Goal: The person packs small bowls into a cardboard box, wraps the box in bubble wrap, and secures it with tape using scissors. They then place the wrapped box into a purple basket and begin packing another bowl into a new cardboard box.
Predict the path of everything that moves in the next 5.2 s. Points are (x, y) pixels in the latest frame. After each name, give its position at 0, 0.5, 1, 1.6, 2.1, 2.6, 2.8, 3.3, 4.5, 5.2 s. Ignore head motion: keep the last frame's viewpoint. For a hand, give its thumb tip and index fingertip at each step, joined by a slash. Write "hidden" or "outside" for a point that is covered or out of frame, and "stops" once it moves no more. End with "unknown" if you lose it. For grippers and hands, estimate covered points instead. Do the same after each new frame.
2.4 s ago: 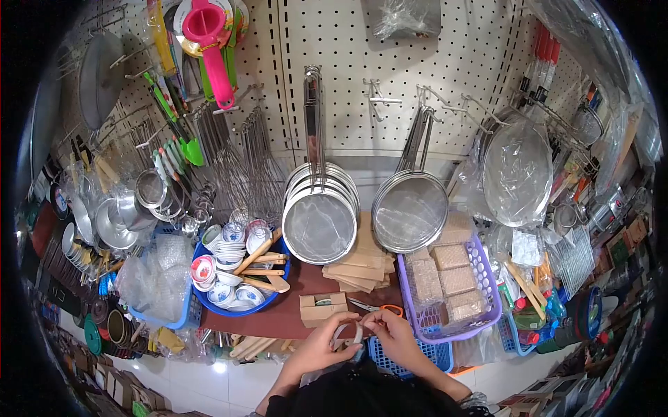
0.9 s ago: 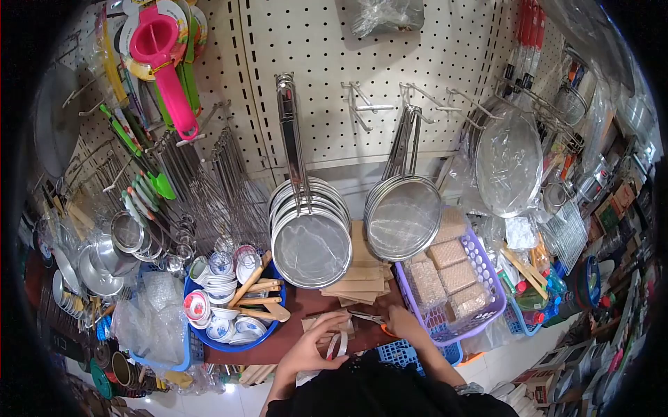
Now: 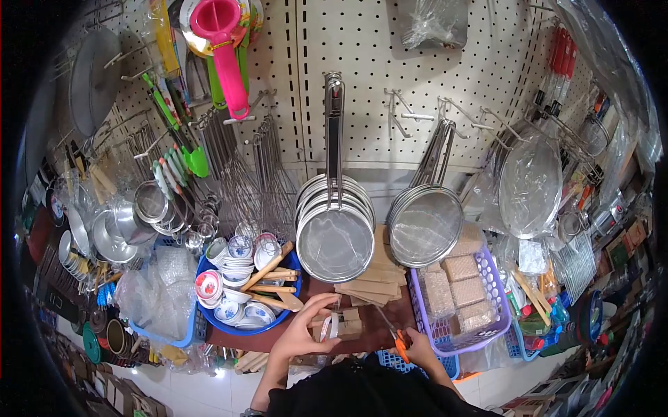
roll of clear tape: (330, 327) (333, 341) (328, 351) (352, 337) (380, 326) (381, 321) (374, 318) stops
orange-handled scissors: (396, 336) (387, 344) (380, 348) (390, 348) (399, 327) (399, 321) (394, 325) stops
left hand: (338, 344)/(339, 301) (342, 359)/(351, 314) (337, 367)/(346, 323) (370, 349)/(368, 305) (392, 331)/(396, 306) (389, 328)/(392, 308) (369, 333)/(375, 310) (356, 359)/(362, 334) (329, 334)/(321, 318) (338, 344)/(329, 327)
right hand: (387, 351)/(400, 340) (385, 361)/(398, 345) (384, 355)/(387, 348) (384, 354)/(390, 351) (395, 338)/(404, 326) (389, 327)/(394, 314) (380, 318)/(371, 318) (359, 320)/(347, 317) (351, 305)/(341, 307) (345, 313)/(339, 314)

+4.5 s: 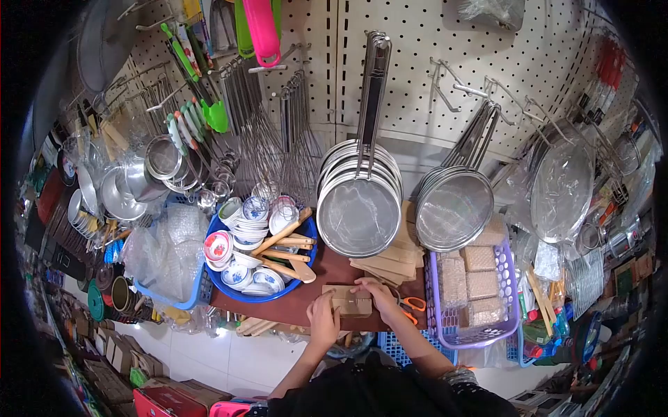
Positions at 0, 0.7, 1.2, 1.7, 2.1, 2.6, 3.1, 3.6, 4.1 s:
left hand: (339, 310)/(333, 293) (346, 321)/(339, 302) (344, 325)/(332, 300) (342, 327)/(337, 307) (342, 329)/(337, 307) (337, 327)/(325, 303) (332, 325)/(324, 302) (332, 325)/(332, 307) (332, 326)/(333, 308)
right hand: (365, 283)/(355, 283) (358, 290)/(352, 290) (357, 296)/(350, 296) (352, 291)/(344, 296) (355, 287)/(347, 292) (342, 293)/(336, 293) (339, 297)/(333, 297) (338, 297)/(333, 297) (333, 302)/(333, 296)

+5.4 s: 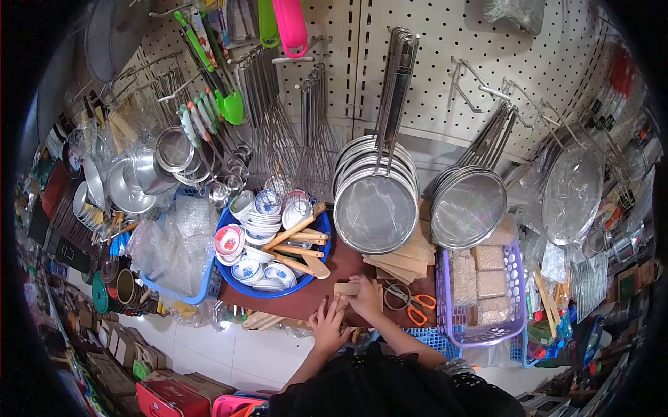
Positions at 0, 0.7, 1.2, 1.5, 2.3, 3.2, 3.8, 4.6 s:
small cardboard box: (357, 296) (358, 298) (358, 299) (358, 299) (372, 300) stops
left hand: (349, 330)/(345, 308) (348, 332)/(344, 306) (347, 329)/(333, 299) (347, 329)/(332, 299) (328, 304)/(320, 290) (333, 311)/(336, 314) (185, 287)/(190, 290) (199, 274)/(196, 257)
right hand: (343, 298)/(352, 280) (342, 289)/(349, 278) (342, 302)/(348, 277) (342, 300)/(347, 274) (382, 296)/(389, 287) (376, 304)/(374, 307) (206, 276)/(209, 284) (189, 230)/(192, 217)

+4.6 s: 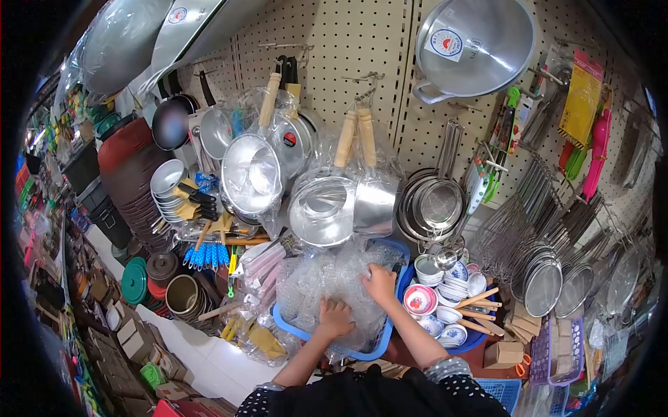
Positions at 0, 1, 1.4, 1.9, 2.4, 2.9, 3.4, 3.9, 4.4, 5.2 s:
sheet of bubble wrap: (339, 287) (363, 295) (404, 337) (483, 352) (517, 367) (517, 365) (510, 352) (518, 354) (508, 357) (473, 354)
left hand: (353, 325)/(347, 306) (357, 325)/(365, 309) (368, 337)/(379, 331) (431, 341)/(429, 334) (472, 358)/(474, 349) (475, 362)/(477, 346) (502, 373)/(507, 355) (466, 367)/(464, 348) (511, 382)/(511, 348) (490, 355)/(487, 356)
right hand: (363, 279)/(368, 266) (369, 345)/(369, 325) (425, 329)/(443, 304) (537, 332)/(537, 331) (558, 351)/(558, 349) (549, 366)/(555, 348) (540, 361)/(542, 348) (535, 372)/(545, 348) (519, 365)/(533, 336) (519, 349)/(511, 351)

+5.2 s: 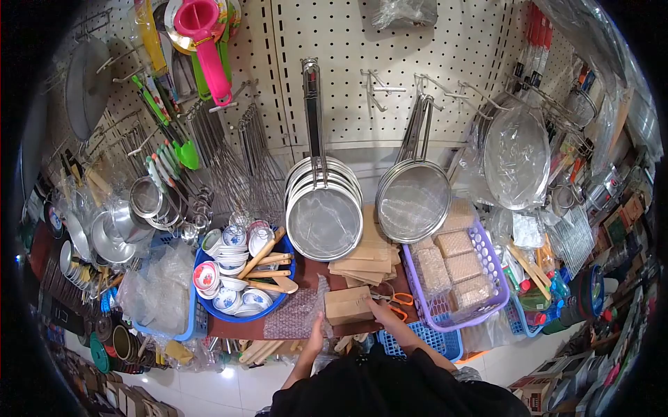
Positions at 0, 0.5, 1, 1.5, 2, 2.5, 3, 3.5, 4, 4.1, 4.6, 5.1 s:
small cardboard box: (349, 305) (367, 306) (384, 297) (347, 302) (329, 307) (324, 306) (325, 307) (330, 309) stops
sheet of bubble wrap: (300, 315) (303, 315) (320, 312) (321, 313) (323, 312) (322, 310) (326, 313) (313, 315) (309, 319) (309, 319) (310, 319) (316, 317)
left hand: (319, 312)/(330, 311) (335, 318)/(327, 304) (331, 322)/(322, 305) (319, 328)/(310, 309) (312, 324)/(305, 308) (327, 328)/(315, 304) (333, 332)/(316, 306) (339, 332)/(321, 307) (335, 330)/(319, 309) (328, 324)/(313, 309) (305, 343)/(304, 347) (298, 330)/(305, 330)
right hand: (366, 296)/(370, 297) (389, 309)/(381, 305) (399, 316)/(392, 303) (350, 318)/(358, 312) (330, 321)/(338, 323) (325, 320)/(327, 326) (378, 305)/(393, 300) (352, 297)/(354, 297) (330, 304)/(331, 303) (333, 305)/(330, 302) (340, 321)/(329, 311) (341, 320)/(331, 312)

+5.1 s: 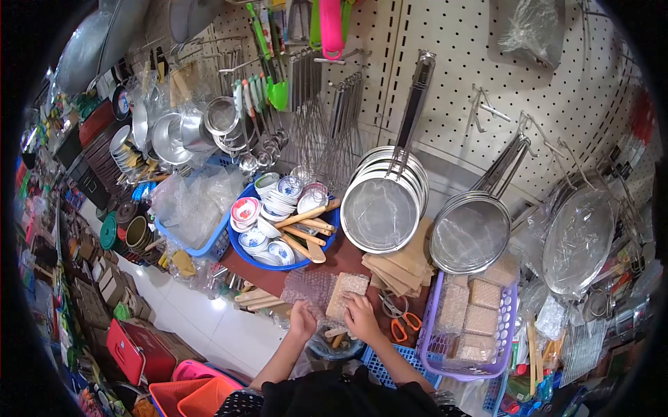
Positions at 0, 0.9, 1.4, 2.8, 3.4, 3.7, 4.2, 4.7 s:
small cardboard box: (348, 298) (348, 294) (345, 296) (349, 296) (352, 302) (345, 305) (362, 326) (438, 350)
sheet of bubble wrap: (326, 296) (342, 293) (345, 296) (347, 298) (350, 301) (345, 305) (364, 327) (443, 352)
left hand: (303, 299)/(310, 303) (333, 309)/(337, 295) (341, 315)/(340, 294) (328, 311)/(326, 293) (335, 296)/(339, 298) (327, 294)/(334, 288) (339, 320)/(354, 310) (431, 344)/(430, 334)
right hand: (346, 311)/(342, 298) (341, 313)/(339, 300) (350, 294)/(351, 297) (343, 299)/(361, 282) (354, 302)/(373, 288) (356, 310)/(375, 294) (387, 327)/(381, 318) (454, 356)/(452, 344)

